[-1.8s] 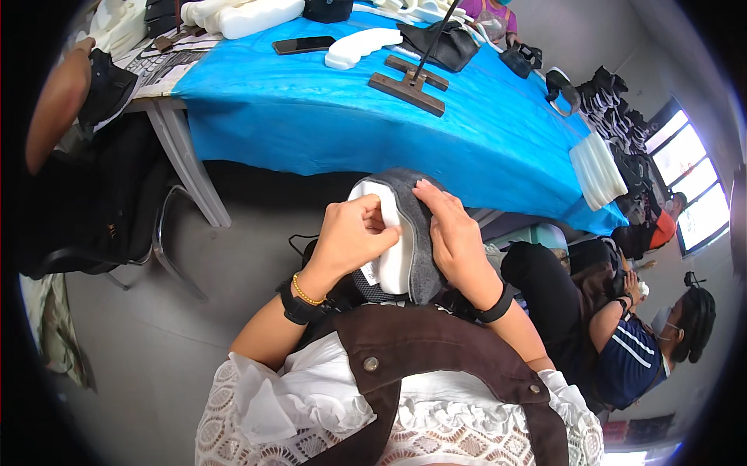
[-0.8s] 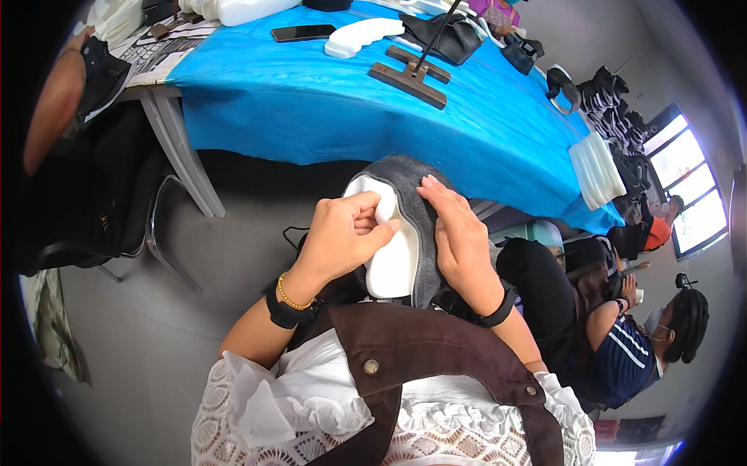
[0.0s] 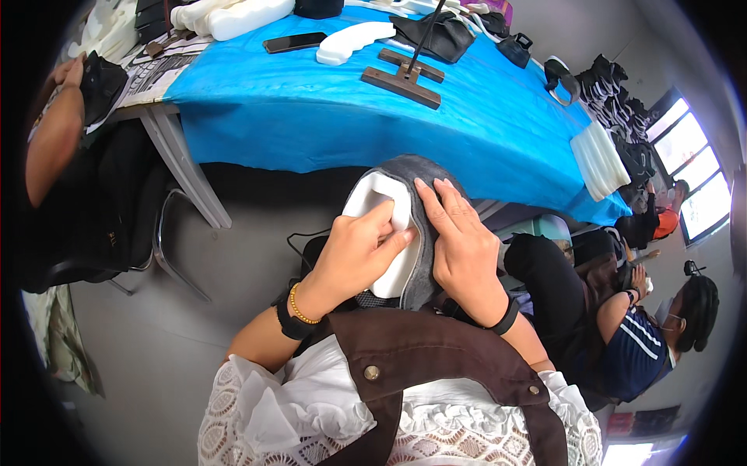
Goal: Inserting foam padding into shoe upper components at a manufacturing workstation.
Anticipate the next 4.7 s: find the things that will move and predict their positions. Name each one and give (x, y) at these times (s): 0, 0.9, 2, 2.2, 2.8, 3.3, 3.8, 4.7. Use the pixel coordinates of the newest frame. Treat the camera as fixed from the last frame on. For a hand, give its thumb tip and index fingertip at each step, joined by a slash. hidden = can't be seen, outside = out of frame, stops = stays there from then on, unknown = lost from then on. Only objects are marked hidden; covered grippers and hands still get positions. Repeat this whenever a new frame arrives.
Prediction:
black and navy shoe upper: (411, 227) (412, 228) (419, 227) (418, 226) (406, 226) (410, 224) (415, 211) (410, 196)
white foam collar padding: (394, 210) (392, 195) (406, 195) (406, 190) (398, 183) (403, 182) (381, 181) hidden
left hand: (412, 230)/(382, 233) (405, 254)/(405, 227) (425, 290)/(418, 268) (428, 284)/(421, 265) (413, 259)/(424, 243) (421, 260)/(421, 253) (405, 257)/(402, 243) (352, 174)/(382, 187)
right hand: (449, 226)/(426, 180) (439, 225)/(428, 180) (483, 229)/(470, 192) (448, 250)/(443, 202) (445, 230)/(434, 186) (442, 228)/(435, 185) (512, 209)/(468, 185) (412, 258)/(420, 224)

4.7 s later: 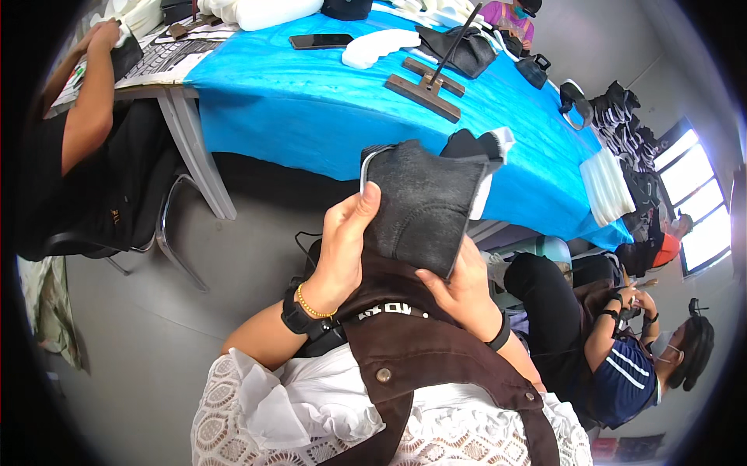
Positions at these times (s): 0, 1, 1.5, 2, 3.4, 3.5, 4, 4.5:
black and navy shoe upper: (425, 207) (427, 195) (440, 245) (451, 222) (437, 234) (441, 243) (434, 263) (434, 256)
white foam collar padding: hidden (340, 240) (377, 241) (412, 242) (374, 250) (375, 245) (370, 257) (368, 247)
left hand: (372, 181)/(399, 195) (318, 187)/(344, 205) (350, 159)/(381, 186) (348, 138)/(355, 176) (351, 170)/(362, 211) (371, 176)/(379, 210) (378, 189)/(388, 219) (378, 191)/(394, 217)
right hand: (421, 268)/(432, 235) (467, 267)/(445, 272) (443, 265)/(446, 241) (454, 260)/(451, 240) (401, 259)/(410, 249) (383, 255)/(390, 237) (397, 255)/(394, 250) (382, 272)/(387, 251)

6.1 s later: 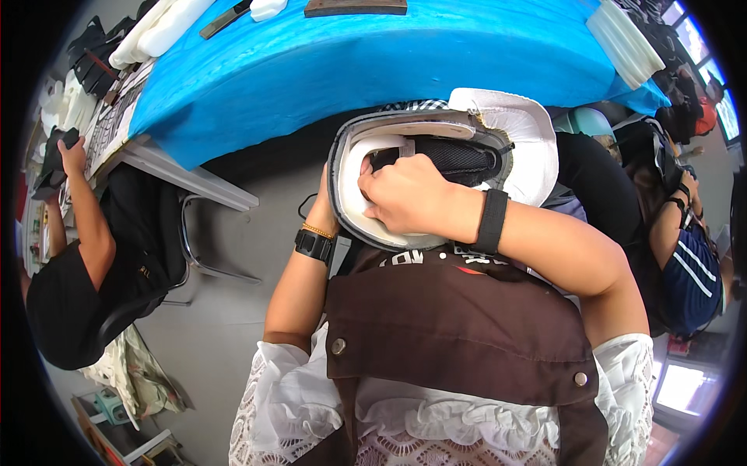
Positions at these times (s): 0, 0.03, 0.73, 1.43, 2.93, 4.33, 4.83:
black and navy shoe upper: (439, 169) (439, 169) (443, 177) (441, 176) (438, 174) (363, 113) (453, 128)
white foam collar padding: (354, 175) (353, 175) (359, 188) (354, 181) (353, 180) (345, 141) (398, 140)
left hand: (348, 149)/(363, 162) (346, 149)/(363, 160) (351, 143)/(362, 167) (350, 143)/(368, 154) (349, 149)/(354, 169) (231, 142)/(286, 113) (436, 213)/(407, 189)
right hand: (378, 205)/(378, 189) (375, 205)/(377, 187) (396, 190)/(390, 187) (383, 207)/(386, 196) (394, 200)/(388, 198) (490, 211)/(461, 192) (503, 138)/(467, 123)

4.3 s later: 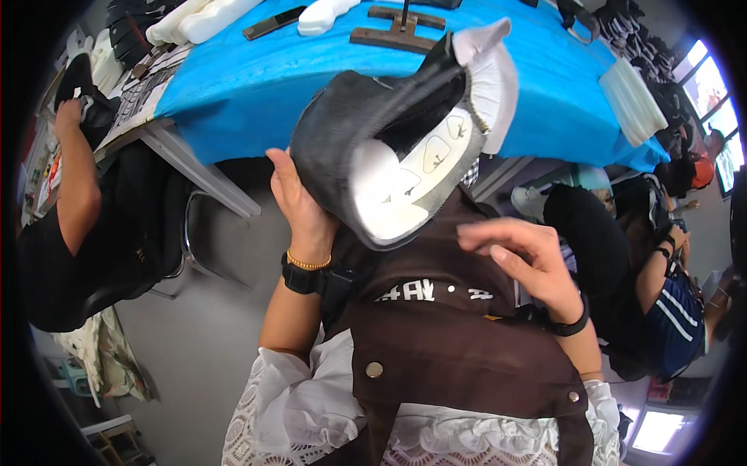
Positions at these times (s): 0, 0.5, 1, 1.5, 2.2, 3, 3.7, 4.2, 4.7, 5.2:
black and navy shoe upper: (394, 146) (469, 171) (471, 159) (515, 221) (477, 195) (470, 202) (482, 182) (457, 162) (417, 148) (413, 204)
white foam collar padding: (373, 169) (419, 175) hidden hidden hidden hidden hidden hidden hidden hidden
left hand: (269, 148)/(323, 132) (445, 245)/(423, 220) (420, 179)/(413, 180) (444, 246)/(431, 211) (431, 222)/(431, 184) (387, 154)/(371, 158) (361, 115)/(361, 139) (318, 131)/(301, 122) (404, 190)/(414, 166) (324, 156)/(329, 184)
right hand: (496, 247)/(473, 228) (511, 185)/(480, 168) (462, 224)/(488, 172) (516, 194)/(479, 185) (483, 190)/(461, 170) (472, 174)/(443, 167) (446, 176)/(422, 169) (404, 170)/(387, 167) (433, 166)/(408, 144) (415, 210)/(389, 194)

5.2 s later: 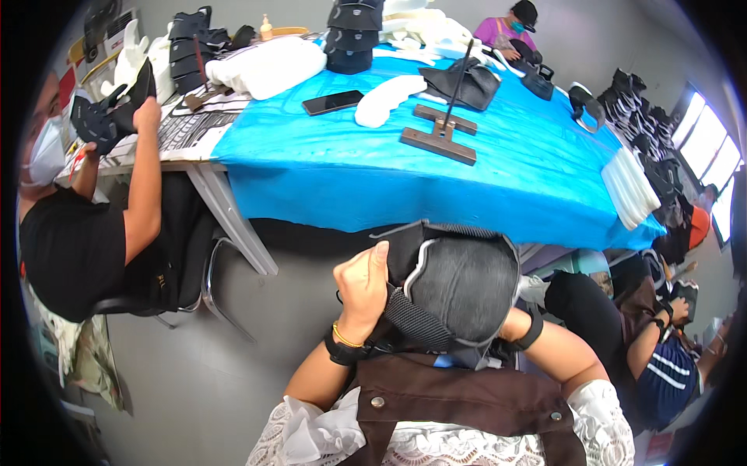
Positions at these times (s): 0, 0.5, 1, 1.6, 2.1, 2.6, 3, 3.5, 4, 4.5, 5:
black and navy shoe upper: (446, 289) (452, 299) (470, 280) (421, 273) (430, 261) (456, 263) (447, 285) (435, 276) (462, 288) (491, 294) (502, 303)
left hand: (383, 243)/(382, 265) (360, 218)/(353, 240) (452, 262)/(433, 240) (379, 255)/(370, 235) (381, 240)/(373, 243) (392, 250)/(390, 244) (403, 238)/(403, 233) (403, 252)/(397, 235) (420, 266)/(417, 253) (423, 244)/(418, 265) (443, 275)/(447, 244)
right hand: (444, 294)/(424, 279) (446, 327)/(428, 309) (443, 297)/(443, 287) (465, 272)/(447, 273) (457, 250)/(421, 252) (445, 288)/(424, 283) (462, 286)/(442, 282) (486, 280)/(467, 274) (489, 270)/(465, 263) (473, 304)/(451, 294) (495, 307)/(475, 295)

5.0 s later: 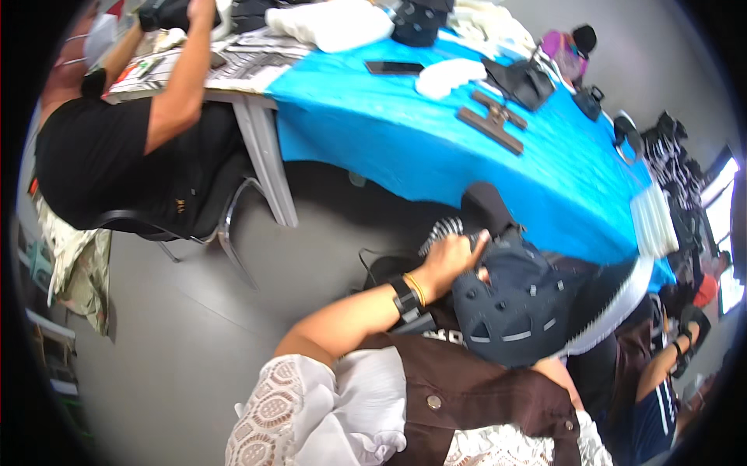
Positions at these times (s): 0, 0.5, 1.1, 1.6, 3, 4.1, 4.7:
black and navy shoe upper: (528, 297) (529, 284) (513, 283) (514, 269) (514, 268) (500, 259) (501, 269)
left hand: (477, 257)/(488, 226) (481, 250)/(489, 240) (463, 268)/(470, 242) (464, 270)/(465, 257) (462, 248)/(458, 248) (473, 220)/(473, 209) (463, 230)/(465, 224)
right hand: (523, 297)/(505, 282) (528, 244)/(513, 226) (519, 256)/(506, 234) (527, 260)/(512, 246) (507, 273)/(494, 257) (537, 257)/(510, 239) (498, 275)/(469, 265)

